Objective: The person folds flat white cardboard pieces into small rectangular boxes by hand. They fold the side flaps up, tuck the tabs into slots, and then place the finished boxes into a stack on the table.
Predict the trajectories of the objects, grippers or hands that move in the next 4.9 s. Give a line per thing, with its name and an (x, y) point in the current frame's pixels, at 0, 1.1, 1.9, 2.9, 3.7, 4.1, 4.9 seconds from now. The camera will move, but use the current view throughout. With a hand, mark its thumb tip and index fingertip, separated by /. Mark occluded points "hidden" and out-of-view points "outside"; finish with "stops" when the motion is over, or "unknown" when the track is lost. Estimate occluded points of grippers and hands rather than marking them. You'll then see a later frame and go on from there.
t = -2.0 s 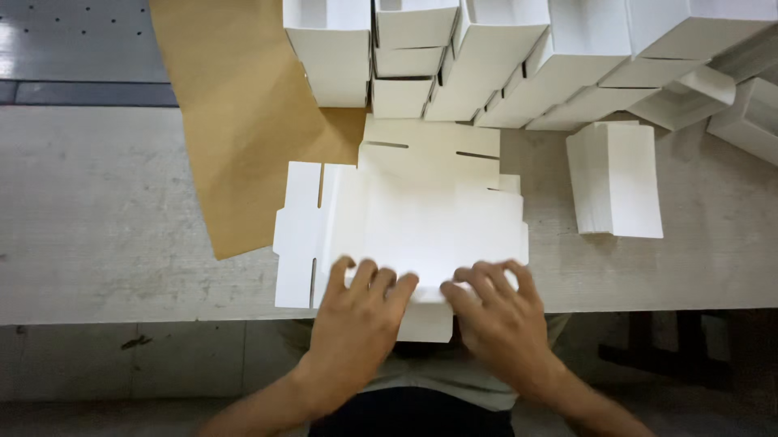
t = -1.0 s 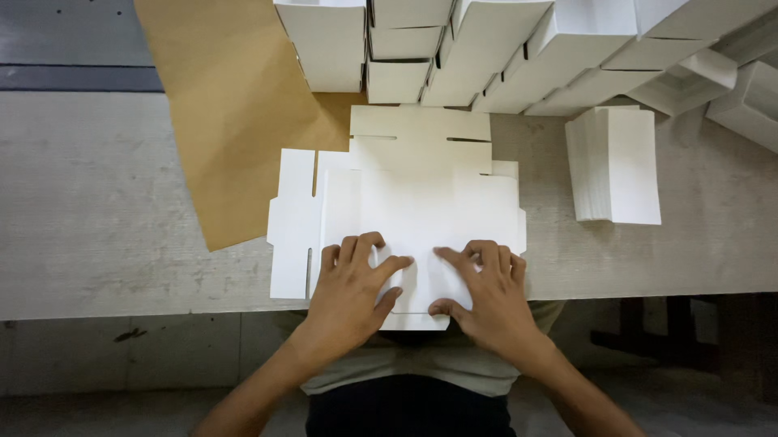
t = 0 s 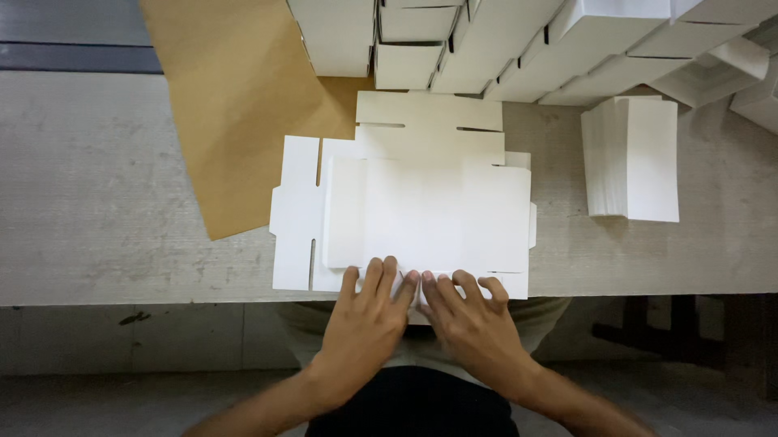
white cardboard box blank: (428, 214) (447, 277) (437, 228) (428, 205) (434, 205) (429, 211) (427, 203)
left hand: (400, 301)/(413, 270) (321, 258)/(321, 259) (384, 341)/(393, 244) (396, 241)/(393, 231) (396, 247)/(383, 231) (366, 282)/(379, 269) (397, 255)/(397, 229)
right hand: (424, 301)/(426, 274) (532, 308)/(530, 293) (492, 297)/(464, 250) (438, 253)/(443, 220) (470, 259)/(496, 214) (490, 290)/(464, 265) (405, 272)/(440, 214)

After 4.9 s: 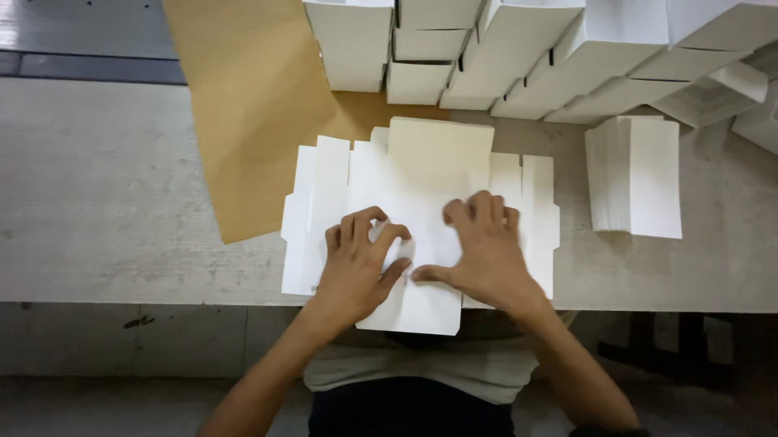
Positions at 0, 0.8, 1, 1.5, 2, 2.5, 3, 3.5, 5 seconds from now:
white cardboard box blank: (435, 214) (433, 213) (429, 213) (428, 216) (429, 214) (434, 286) (425, 235) (421, 219) (420, 227)
left hand: (405, 264)/(405, 238) (407, 255)/(407, 249) (405, 250)/(406, 254) (404, 276)/(411, 246) (414, 277)/(411, 254) (354, 281)/(362, 285) (388, 301)/(402, 239) (380, 252)/(395, 215) (404, 303)/(402, 267)
right hand: (412, 281)/(447, 225) (461, 282)/(449, 242) (461, 279)/(450, 248) (427, 290)/(430, 242) (496, 286)/(491, 251) (536, 293)/(546, 277) (515, 345)/(467, 303) (471, 254)/(462, 203) (427, 307)/(448, 266)

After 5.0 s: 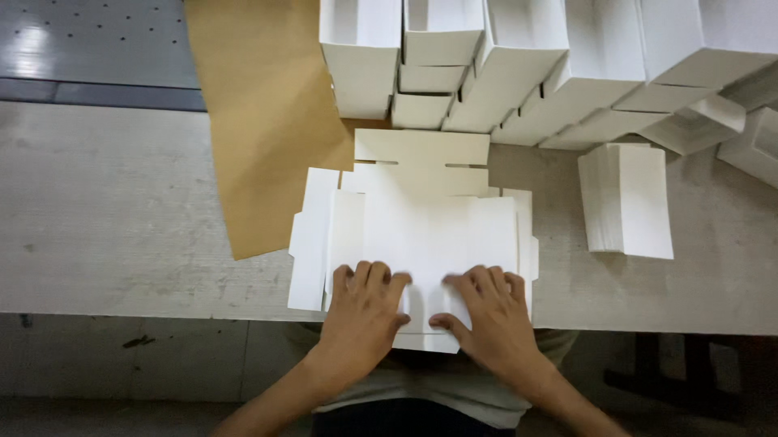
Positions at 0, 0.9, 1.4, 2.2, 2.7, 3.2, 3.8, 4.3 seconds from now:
white cardboard box blank: (422, 243) (420, 241) (413, 243) (411, 248) (404, 244) (409, 271) (421, 279) (420, 278)
flat white slotted cardboard sheets: (311, 240) (311, 240) (311, 240) (311, 240) (311, 240) (317, 220) (396, 301) (396, 301)
left hand: (406, 317)/(405, 282) (408, 313)/(408, 291) (406, 306)/(402, 303) (402, 344)/(407, 307) (391, 325)/(400, 312) (353, 323)/(368, 327) (343, 285)/(365, 292) (352, 325)/(360, 300)
right hand: (429, 321)/(448, 281) (436, 325)/(425, 288) (437, 328)/(423, 295) (447, 340)/(440, 303) (448, 326)/(452, 305) (429, 299)/(447, 246) (511, 292)/(461, 291) (492, 301)/(472, 290)

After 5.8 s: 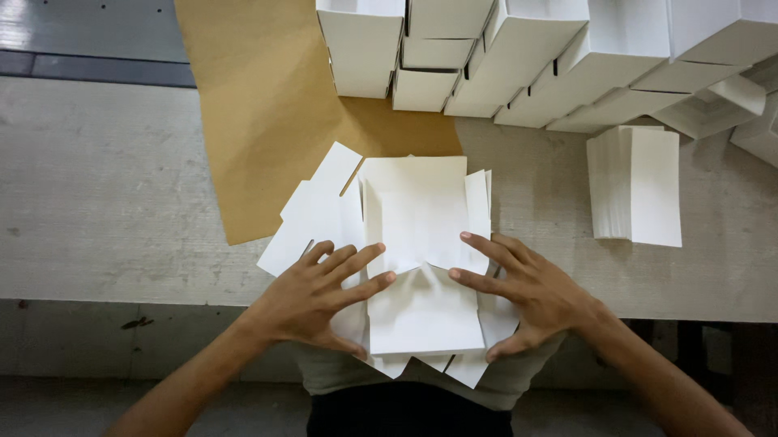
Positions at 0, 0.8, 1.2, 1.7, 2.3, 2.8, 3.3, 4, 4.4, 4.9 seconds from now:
white cardboard box blank: (421, 252) (420, 224) (420, 222) (418, 218) (416, 221) (413, 217) (424, 236) (423, 232) (423, 232) (412, 237)
left hand: (367, 356)/(393, 276) (385, 255)/(382, 227) (390, 255)/(387, 249) (391, 246)/(400, 217) (443, 241)/(460, 215) (391, 283)/(366, 275) (336, 263)/(346, 262) (389, 291)/(393, 277) (386, 291)/(387, 285) (375, 306)/(382, 300)
right hand: (484, 360)/(452, 273) (475, 253)/(499, 221) (465, 273)/(471, 249) (461, 272)/(459, 242) (461, 271)/(459, 242) (460, 266)/(469, 267) (445, 332)/(430, 308) (414, 320)/(420, 292) (400, 324)/(424, 309) (473, 283)/(470, 267)

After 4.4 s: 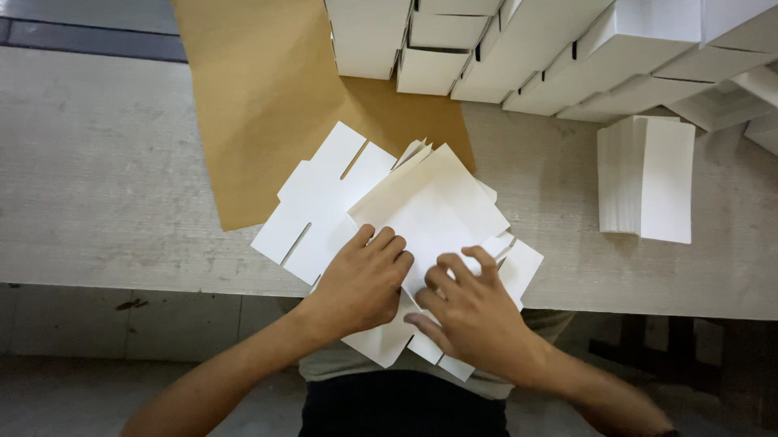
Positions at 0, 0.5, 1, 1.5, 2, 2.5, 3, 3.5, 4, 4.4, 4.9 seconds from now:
white cardboard box blank: (430, 221) (418, 225) (416, 218) (415, 218) (414, 219) (420, 216) (437, 213) (465, 241) (461, 238) (445, 269) (446, 269)
left hand: (390, 281)/(391, 275) (379, 296)/(386, 290) (424, 326)/(415, 271) (420, 315)/(408, 277) (415, 313)/(411, 287) (424, 306)/(405, 296) (347, 245)/(373, 241) (417, 279)/(424, 264) (419, 277)/(400, 261) (397, 271)/(379, 263) (403, 275)/(382, 265)
right hand: (404, 315)/(429, 301) (479, 275)/(476, 259) (430, 297)/(436, 283) (433, 297)/(436, 280) (433, 296)/(432, 275) (440, 288)/(435, 274) (451, 317)/(453, 287) (444, 314)/(446, 298) (448, 262)/(442, 233) (530, 256)/(478, 224) (502, 293)/(498, 272)

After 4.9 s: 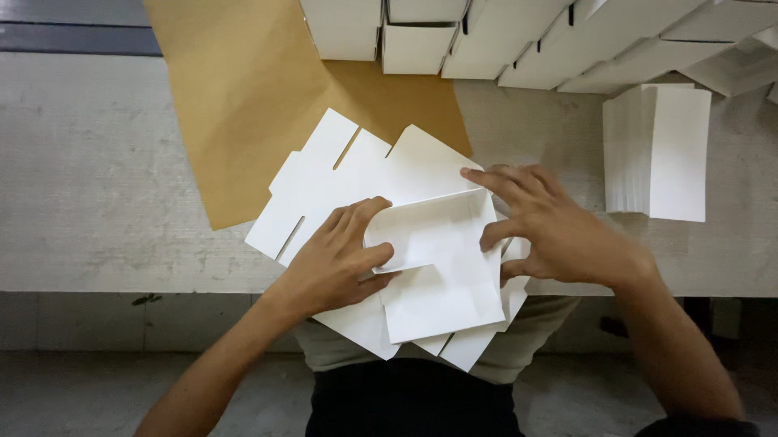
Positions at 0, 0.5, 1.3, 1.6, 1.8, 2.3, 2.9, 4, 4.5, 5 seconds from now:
white cardboard box blank: (440, 260) (439, 261) (435, 262) (429, 256) (431, 254) (432, 251) (437, 249) (438, 227) (431, 226) (406, 236)
left hand: (396, 268)/(373, 259) (398, 299)/(389, 251) (393, 264)/(400, 242) (391, 256)/(400, 253) (388, 251)/(400, 257) (397, 252)/(401, 255) (354, 298)/(409, 253) (394, 245)/(403, 235) (390, 264)/(373, 254) (384, 264)/(380, 262)
right hand: (500, 282)/(495, 261) (492, 281)/(484, 251) (471, 251)/(454, 245) (471, 243)/(450, 250) (470, 243)/(449, 246) (473, 238)/(453, 244) (488, 272)/(454, 237) (460, 246)/(477, 230) (451, 258)/(486, 250) (428, 286)/(451, 276)

